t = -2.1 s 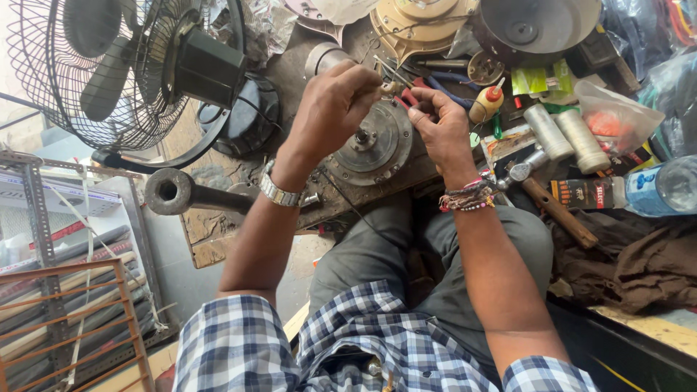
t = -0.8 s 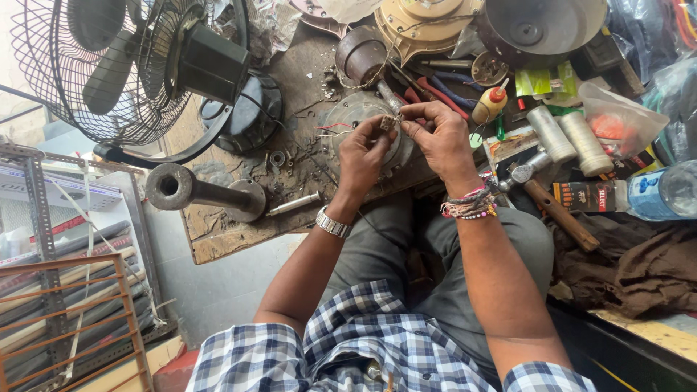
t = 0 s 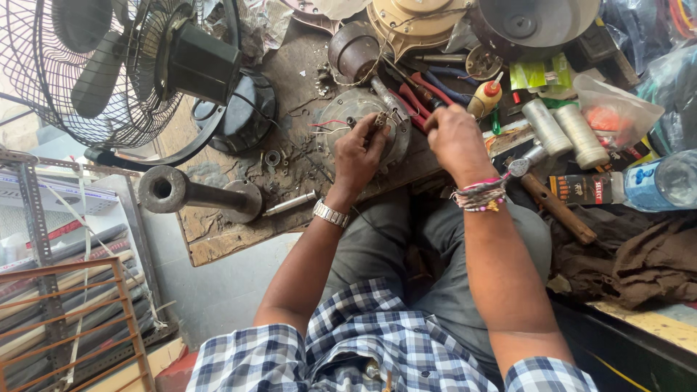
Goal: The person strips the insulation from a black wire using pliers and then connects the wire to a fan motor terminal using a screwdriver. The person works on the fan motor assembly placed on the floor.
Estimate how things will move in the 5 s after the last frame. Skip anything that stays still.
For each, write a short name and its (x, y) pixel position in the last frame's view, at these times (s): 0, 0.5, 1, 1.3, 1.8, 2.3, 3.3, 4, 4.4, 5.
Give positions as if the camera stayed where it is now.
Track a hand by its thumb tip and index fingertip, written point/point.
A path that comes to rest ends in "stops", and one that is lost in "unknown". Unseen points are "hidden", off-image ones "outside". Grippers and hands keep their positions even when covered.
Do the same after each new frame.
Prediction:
green-handled screwdriver: (497, 120) (497, 120) (476, 114) (462, 111) (439, 104) (416, 105) (414, 107) (406, 118) (404, 119) (410, 120)
right hand: (431, 127)/(429, 126) (420, 141)/(420, 144) (492, 124)/(511, 113) (504, 111)/(520, 100) (434, 104)/(448, 83) (413, 105)/(421, 86) (408, 109)/(411, 89) (408, 116)/(410, 107) (410, 123)/(411, 105) (405, 109)/(409, 96)

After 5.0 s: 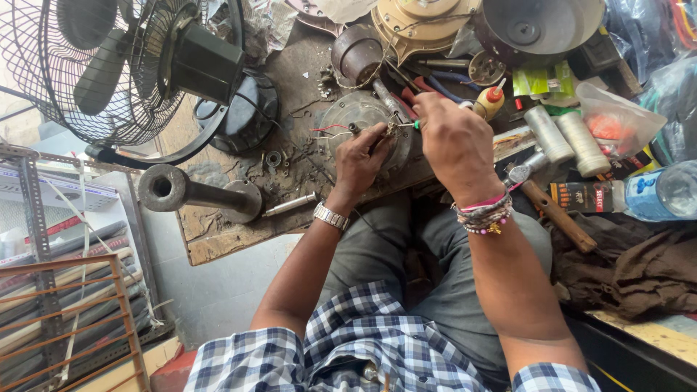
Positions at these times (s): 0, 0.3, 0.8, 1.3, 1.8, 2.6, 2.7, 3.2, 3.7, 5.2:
green-handled screwdriver: (415, 124) (419, 122) (435, 123) (417, 134) (407, 130) (438, 102) (438, 104) (441, 103) (436, 127) (414, 115)
left hand: (391, 140)/(386, 124) (391, 140)/(385, 124) (388, 141)/(383, 123) (387, 142)/(383, 124) (385, 143)/(382, 125) (388, 138)/(401, 133) (389, 137)/(401, 133) (388, 134)/(398, 129) (387, 131)/(394, 124) (387, 127)/(397, 121)
right hand: (410, 113)/(415, 100) (410, 126)/(419, 100) (436, 128)/(436, 114) (404, 139)/(411, 123) (399, 136)/(403, 129) (419, 108)/(422, 107) (419, 109)/(422, 107) (421, 110)/(420, 104) (418, 128)/(418, 118) (431, 120)/(421, 111)

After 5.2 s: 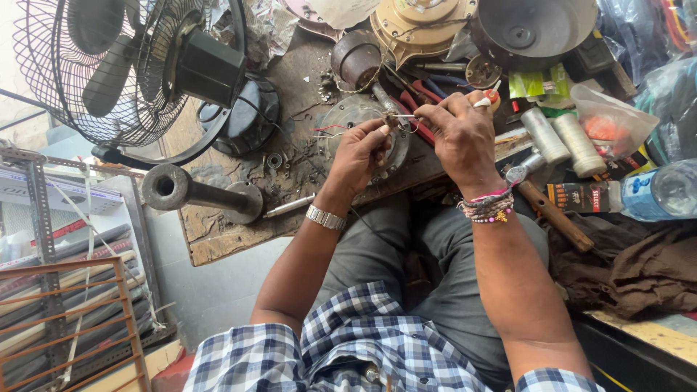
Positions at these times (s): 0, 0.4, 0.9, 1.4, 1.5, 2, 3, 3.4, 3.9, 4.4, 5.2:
green-handled screwdriver: (411, 117) (405, 119) (420, 110) (423, 108) (423, 108) (430, 126) (436, 78) (435, 86) (501, 90) (512, 117) (501, 122)
small brass terminal connector: (390, 119) (387, 118) (390, 123) (362, 101) (333, 83) (325, 83) (325, 83) hidden hidden hidden hidden
fan downrod with brown canopy: (359, 63) (359, 63) (359, 63) (359, 63) (359, 63) (370, 54) (389, 36) (345, 78) stops
red and white motor lead wires: (328, 130) (328, 130) (328, 130) hidden hidden hidden hidden (343, 137) (352, 105) (358, 101) (347, 113)
left hand: (385, 128)/(394, 122) (389, 129)/(395, 121) (390, 127)/(390, 109) (350, 105)/(341, 75) (326, 94)/(315, 63) (343, 121)/(332, 115) (362, 129)/(350, 123) (361, 132)/(348, 125) (362, 133)/(358, 117) (365, 129)/(363, 115) (235, 320)/(235, 318)
right hand: (428, 121)/(418, 112) (416, 123)/(414, 114) (429, 110)/(431, 105) (432, 108)/(434, 103) (431, 107)/(433, 103) (411, 133)/(430, 118) (419, 75)/(431, 51) (421, 82)/(430, 67) (479, 75)/(484, 77) (512, 129)/(519, 109) (510, 100)/(515, 96)

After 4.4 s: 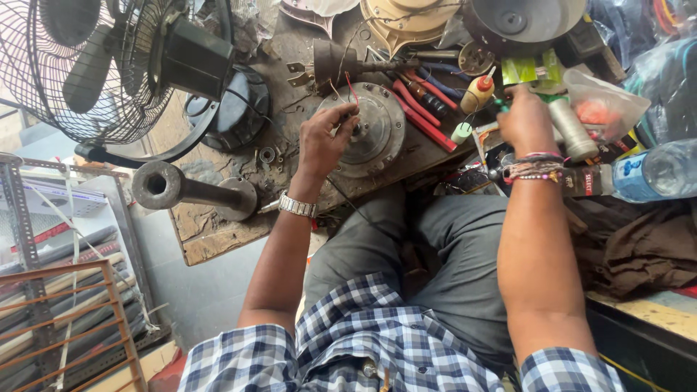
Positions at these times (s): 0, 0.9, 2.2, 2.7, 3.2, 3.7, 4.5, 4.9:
red and white motor lead wires: (347, 91) (338, 104) (351, 106) (373, 93) stops
left hand: (356, 119)/(354, 105) (231, 317)/(232, 315) (349, 128)/(344, 118) (372, 97)/(370, 89) (371, 99)/(368, 99) (368, 94)/(364, 98) (369, 93)/(365, 97) (366, 91)/(359, 93)
right hand: (502, 116)/(509, 97) (500, 86)/(505, 81) (355, 102)/(353, 99) (378, 93)/(377, 87) (381, 95)/(391, 74) (378, 97)/(379, 93) (384, 96)/(383, 95) (380, 112)/(382, 112)

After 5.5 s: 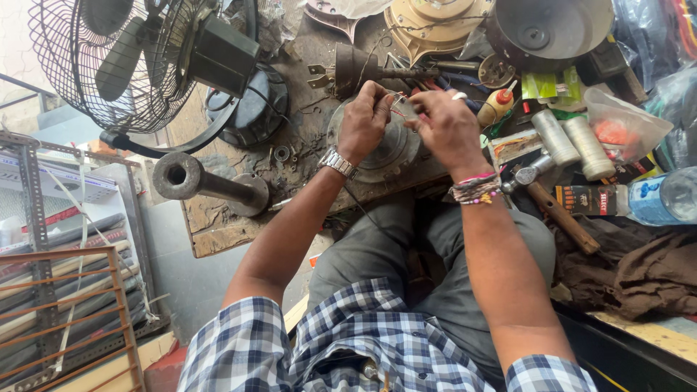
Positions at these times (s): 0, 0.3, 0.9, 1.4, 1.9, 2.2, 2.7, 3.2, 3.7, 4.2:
red and white motor lead wires: (399, 101) (398, 103) (399, 105) (397, 105) (397, 103) (397, 109) (401, 109) (400, 115) stops
left hand: (392, 96)/(384, 100) (391, 98)/(384, 101) (391, 98)/(385, 103) (395, 103)/(391, 105) (395, 105)/(391, 106) (396, 109)/(391, 104) (395, 107)/(389, 104) (394, 122)/(393, 118) stops
right hand: (406, 119)/(413, 102) (402, 111)/(408, 121) (407, 111)/(411, 125) (400, 98)/(410, 98) (399, 101)/(407, 100) (400, 98)/(413, 103) (413, 109)/(415, 95) (406, 114)/(408, 106) (409, 113)/(414, 111) (410, 104)/(420, 117)

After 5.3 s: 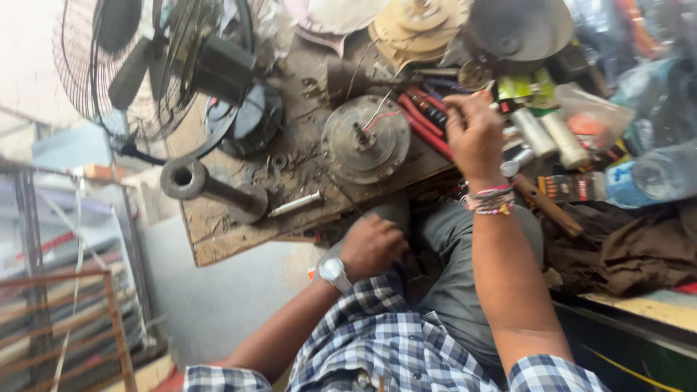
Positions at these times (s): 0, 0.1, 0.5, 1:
black wire: (348, 198) (348, 198) (381, 222) (367, 203)
left hand: (402, 244)/(390, 241) (405, 262)/(406, 251) (396, 254)/(393, 255) (284, 161)/(280, 151)
right hand: (450, 107)/(448, 99) (434, 130)/(430, 124) (424, 222)/(422, 213) (400, 266)/(402, 265)

